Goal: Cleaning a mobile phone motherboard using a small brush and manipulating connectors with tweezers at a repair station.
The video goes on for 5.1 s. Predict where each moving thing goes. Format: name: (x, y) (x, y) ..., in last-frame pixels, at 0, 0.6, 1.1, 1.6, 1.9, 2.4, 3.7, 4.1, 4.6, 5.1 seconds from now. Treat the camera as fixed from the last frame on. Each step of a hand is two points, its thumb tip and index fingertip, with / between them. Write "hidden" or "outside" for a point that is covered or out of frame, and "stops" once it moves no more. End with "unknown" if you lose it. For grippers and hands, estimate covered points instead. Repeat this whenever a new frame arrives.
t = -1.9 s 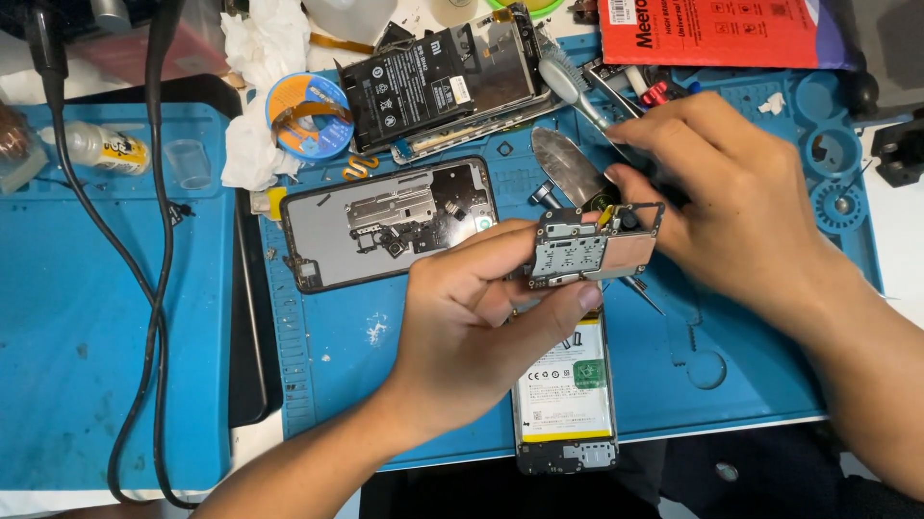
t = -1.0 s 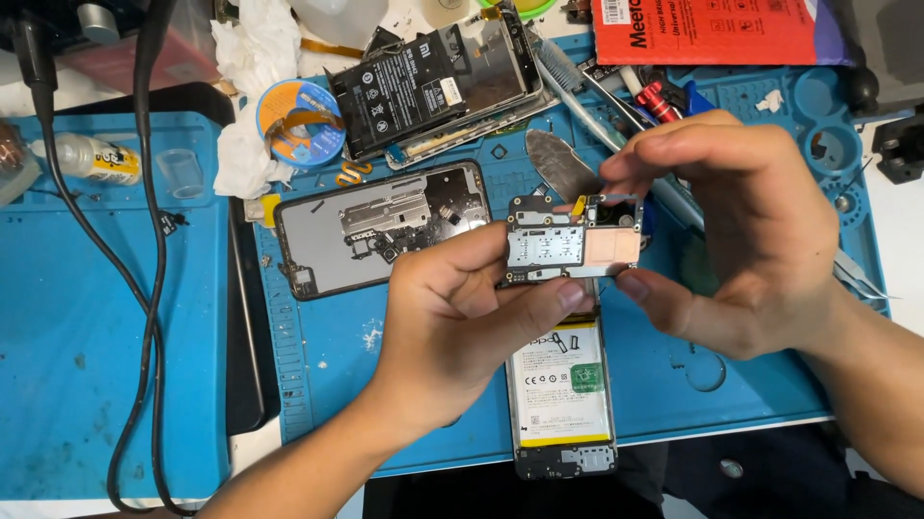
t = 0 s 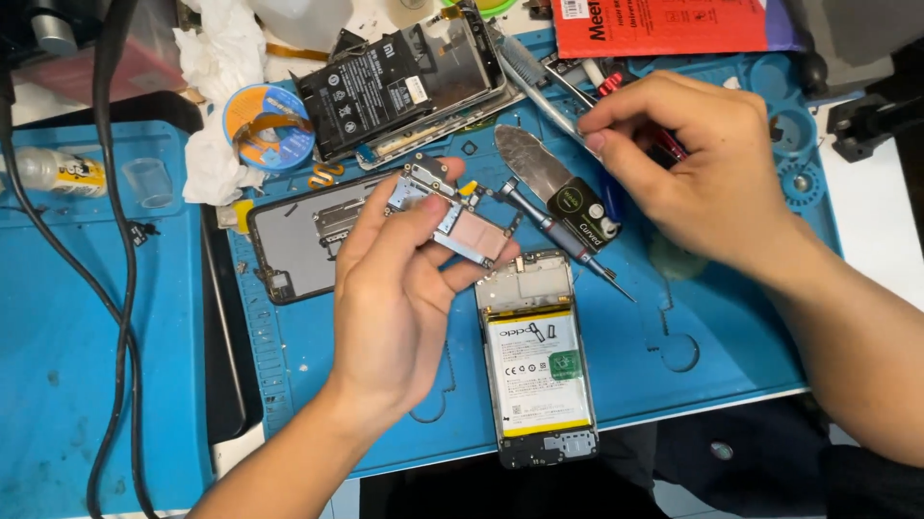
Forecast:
phone motherboard: (452, 212) (452, 203) (455, 207) (465, 212) (468, 217) (476, 220) (470, 215) (473, 226) (473, 226) (495, 230)
green and white toothbrush: (577, 138) (577, 138) (577, 138) (577, 138) (589, 120) (618, 147) stops
silver tweezers: (580, 94) (613, 114) (613, 114) (613, 114) (613, 114) (613, 114) (613, 114) (613, 114) (632, 122) (683, 71)
left hand: (438, 206)/(444, 191) (451, 215)/(458, 165) (452, 216)/(457, 196) (462, 219)/(468, 203) (471, 224)/(476, 203) (509, 249)/(488, 199) (508, 245)/(488, 202) (504, 241)/(487, 207) (497, 239)/(484, 216) (514, 248)/(521, 212)
right hand: (590, 131)/(590, 131) (592, 173)/(579, 163) (557, 250)/(559, 224) (562, 230)/(557, 211) (595, 159)/(594, 154) (647, 93)/(646, 96) (654, 98)/(652, 75) (680, 62)/(678, 65) (614, 154)/(632, 130) (678, 89)/(671, 66)

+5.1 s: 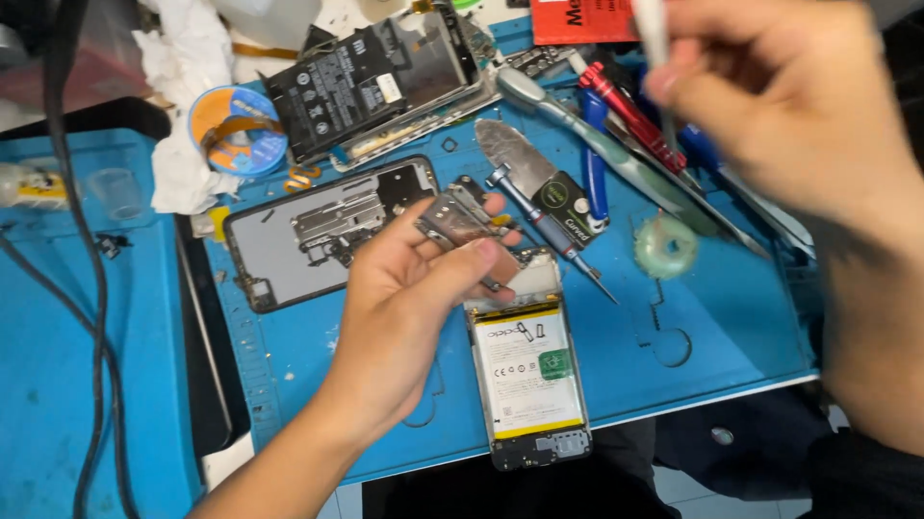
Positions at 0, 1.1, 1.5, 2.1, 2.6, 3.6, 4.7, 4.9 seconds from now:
phone motherboard: (471, 231) (497, 258) (495, 257) (492, 269) (490, 273) (495, 274) (491, 292) (493, 296)
silver tweezers: (657, 58) (679, 202) (678, 204) (676, 214) (674, 210) (676, 207) (674, 250) (677, 238)
left hand: (490, 248)/(498, 211) (513, 271)/(532, 208) (512, 271)/(527, 203) (511, 276)/(539, 221) (513, 283)/(537, 224) (516, 287)/(543, 228) (521, 293)/(540, 220) (521, 296)/(534, 201)
right hand: (656, 76)/(647, 51) (666, 232)/(714, 178) (660, 234)/(712, 183) (664, 235)/(721, 198) (668, 237)/(724, 201) (679, 234)/(733, 193) (656, 275)/(696, 238) (686, 253)/(686, 208)

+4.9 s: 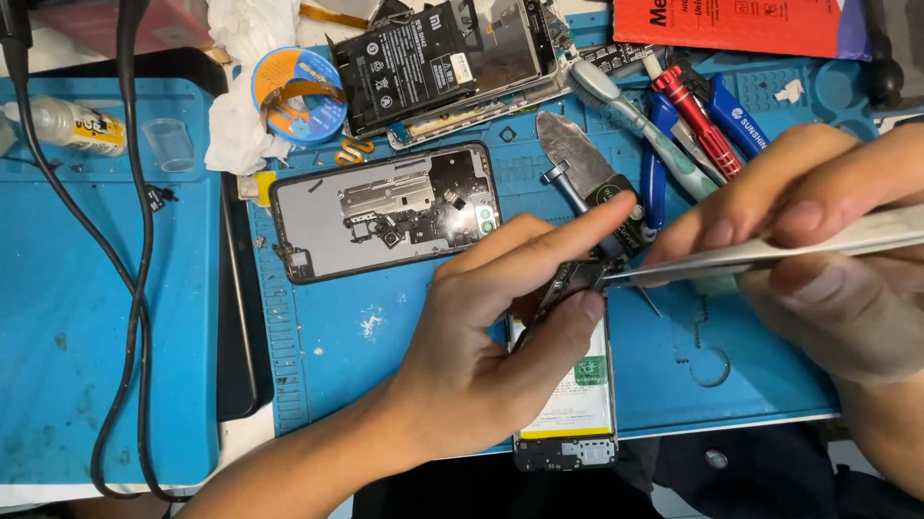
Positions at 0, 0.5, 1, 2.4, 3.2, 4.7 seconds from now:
phone motherboard: (564, 291) (572, 287) (584, 280) (581, 275) (591, 277) (549, 260)
silver tweezers: (772, 252) (771, 220) (780, 235) (791, 242) (805, 227) (747, 76)
left hand: (596, 294)/(622, 197) (601, 305)/(618, 209) (604, 293)/(615, 234) (607, 285)/(606, 221) (617, 301)/(612, 230) (575, 261)/(577, 222)
right hand: (781, 269)/(793, 222) (734, 272)/(799, 185) (734, 257)/(797, 213) (723, 263)/(750, 223) (744, 248)/(768, 202) (766, 109)/(746, 58)

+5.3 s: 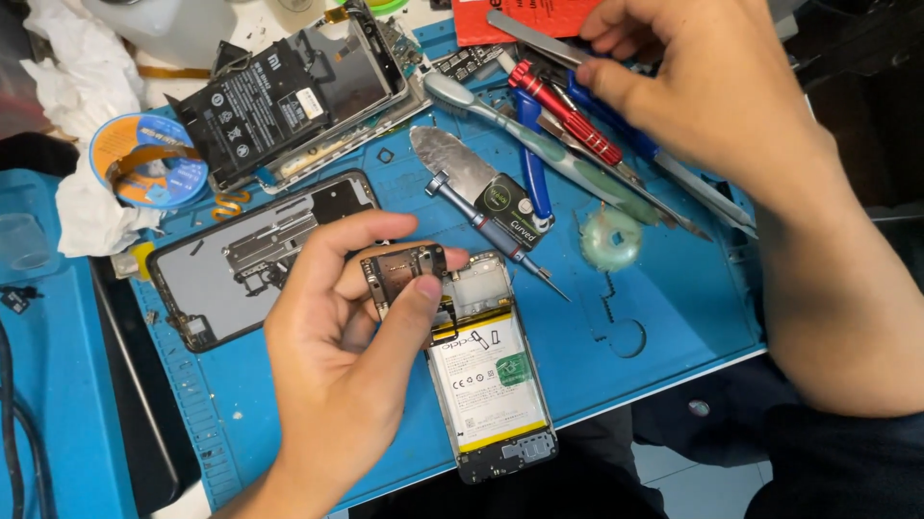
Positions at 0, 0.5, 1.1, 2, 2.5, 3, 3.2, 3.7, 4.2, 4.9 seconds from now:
phone motherboard: (409, 284) (409, 284) (409, 279) (432, 294) stops
silver tweezers: (570, 53) (593, 67) stops
thin metal blade tool: (635, 187) (635, 187) (635, 187) (608, 136) (603, 231) (605, 239) (605, 247) (604, 240) (599, 248) (600, 241)
left hand: (426, 280)/(409, 231) (431, 280)/(410, 231) (431, 277)/(412, 232) (459, 296)/(458, 245) (465, 295)/(463, 240) (462, 292)/(458, 238) stops
right hand: (590, 72)/(595, 45) (634, 151)/(637, 161) (660, 203)/(675, 203) (554, 236)/(575, 161) (533, 283)/(557, 258) (511, 273)/(539, 261) (502, 269)/(535, 260) (494, 266)/(518, 248) (499, 270)/(533, 265) (493, 260)/(522, 245)

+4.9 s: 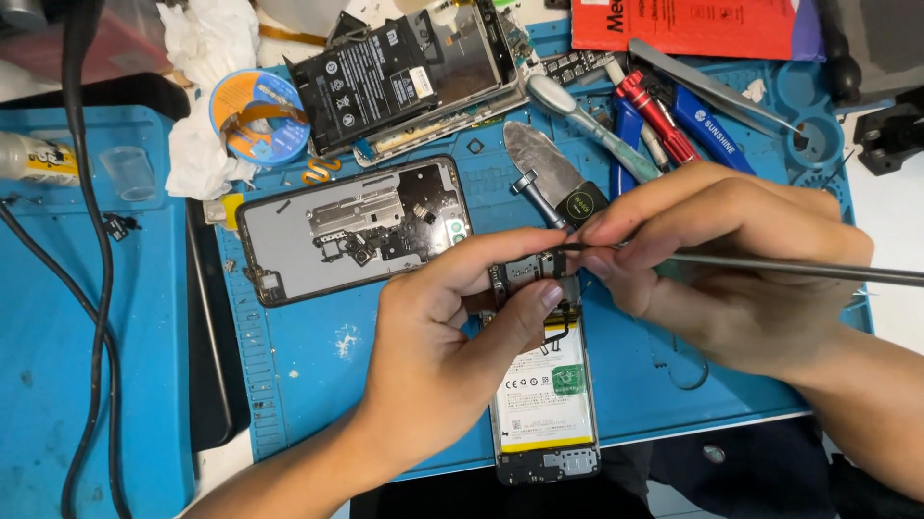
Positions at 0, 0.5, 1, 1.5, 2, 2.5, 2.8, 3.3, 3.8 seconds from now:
thin metal blade tool: (751, 264) (754, 261) (752, 263) (748, 259) (745, 265) (745, 275) (747, 234) (744, 194) (789, 98)
left hand: (554, 287)/(558, 236) (559, 291)/(557, 235) (561, 292)/(567, 242) (558, 286)/(567, 238) (555, 287)/(562, 236) (559, 291)/(566, 241) (557, 289)/(561, 238) (561, 294)/(561, 245) (559, 293)/(563, 256)
right hand: (594, 264)/(631, 254) (607, 266)/(643, 260) (618, 281)/(654, 265) (607, 263)/(646, 258) (588, 262)/(633, 263) (604, 280)/(651, 275) (603, 263)/(641, 246) (604, 257)/(641, 230) (689, 126)/(687, 71)

